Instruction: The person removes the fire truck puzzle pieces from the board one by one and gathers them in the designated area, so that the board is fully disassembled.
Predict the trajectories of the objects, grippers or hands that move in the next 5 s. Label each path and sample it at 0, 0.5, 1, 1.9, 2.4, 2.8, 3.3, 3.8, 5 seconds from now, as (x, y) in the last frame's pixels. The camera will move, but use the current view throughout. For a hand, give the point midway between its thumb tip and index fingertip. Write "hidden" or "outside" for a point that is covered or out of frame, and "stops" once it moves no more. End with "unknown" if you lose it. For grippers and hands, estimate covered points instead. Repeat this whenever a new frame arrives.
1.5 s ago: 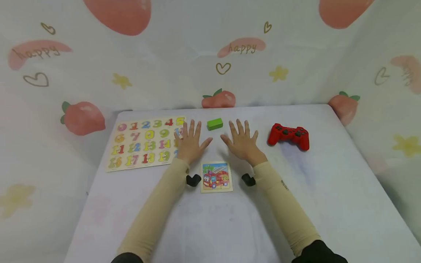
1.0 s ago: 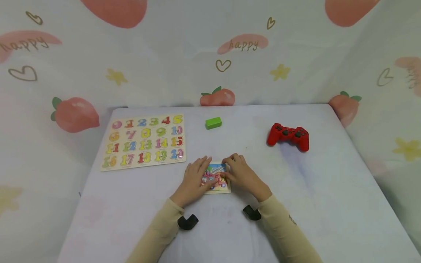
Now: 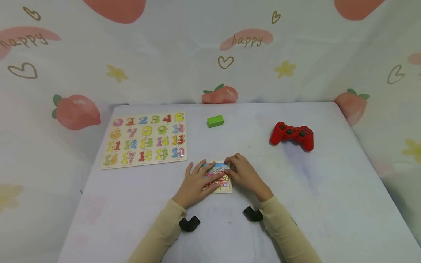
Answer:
blue sky and ladder corner puzzle piece: (224, 167) (223, 167) (222, 167) (248, 160) (261, 159) stops
right hand: (223, 168) (223, 167) (223, 163) (249, 156) (262, 155) (261, 155) (245, 160) (224, 176) (224, 176)

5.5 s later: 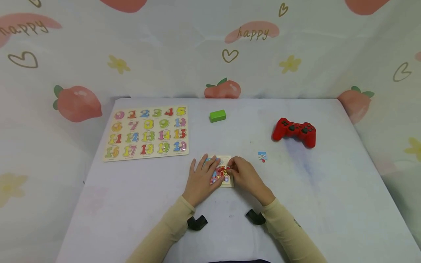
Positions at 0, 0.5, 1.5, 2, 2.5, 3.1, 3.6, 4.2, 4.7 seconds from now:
red and yellow hose puzzle piece: (224, 172) (224, 172) (263, 171) stops
rear wheel corner puzzle piece: (226, 180) (226, 180) (226, 180) (226, 180) (226, 180) (226, 180) (225, 179) (226, 178) (243, 177)
right hand: (227, 170) (227, 168) (266, 167) (268, 166) (267, 166) (228, 178) (225, 180) (226, 180) (245, 176)

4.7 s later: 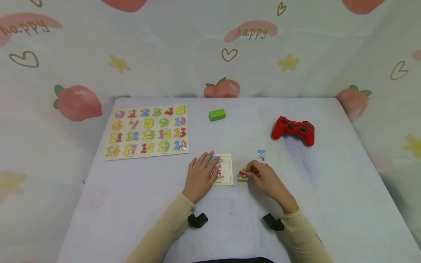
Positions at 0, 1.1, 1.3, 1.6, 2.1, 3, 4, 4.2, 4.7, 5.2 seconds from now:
rear wheel corner puzzle piece: (243, 175) (267, 181) stops
blue and green ladder edge puzzle piece: (216, 159) (216, 159) (216, 159) (216, 159) (216, 159) (215, 164) (237, 149) (247, 151) stops
left hand: (217, 164) (216, 164) (215, 163) (212, 162) stops
right hand: (245, 174) (269, 179) (267, 176) (236, 167) (219, 165) (219, 167) (241, 152) (251, 153) (253, 153) (245, 152)

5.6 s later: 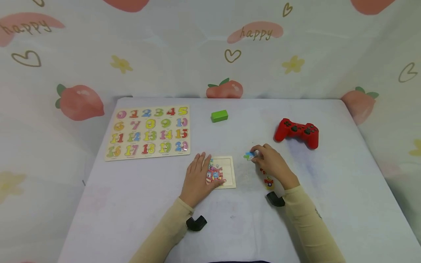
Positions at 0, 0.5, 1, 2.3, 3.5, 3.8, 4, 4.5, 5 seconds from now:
red truck window center puzzle piece: (218, 172) (218, 172) (218, 172) (217, 172) (245, 167) (253, 170) stops
right hand: (250, 157) (252, 157) (223, 171) (218, 172) (248, 162) (256, 165) (256, 166) (254, 168) (252, 171)

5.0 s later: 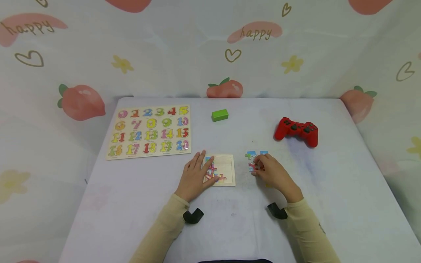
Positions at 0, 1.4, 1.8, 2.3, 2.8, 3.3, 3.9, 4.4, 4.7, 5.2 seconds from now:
front wheel edge puzzle piece: (220, 178) (220, 178) (217, 179) (217, 179) (248, 180) (252, 182) stops
right hand: (253, 169) (219, 179) (219, 179) (220, 177) (251, 178) (256, 180) (256, 185) (257, 185) (256, 183) (225, 170)

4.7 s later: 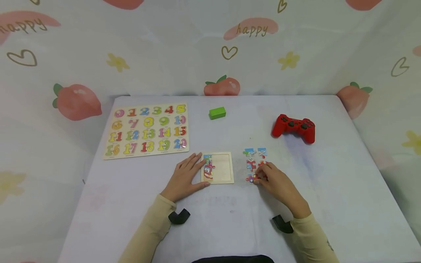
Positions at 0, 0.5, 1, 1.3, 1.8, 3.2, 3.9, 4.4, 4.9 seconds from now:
green tree corner puzzle piece: (208, 159) (208, 159) (208, 159) (207, 158) (206, 159) (206, 159) (214, 153) (235, 153) (236, 153)
left hand: (205, 173) (205, 173) (204, 168) (204, 166) (203, 163) (202, 163) (202, 164) (205, 167) (205, 167)
right hand: (255, 180) (224, 167) (209, 164) (209, 163) (209, 162) (206, 158) (216, 151) (236, 151) (236, 154)

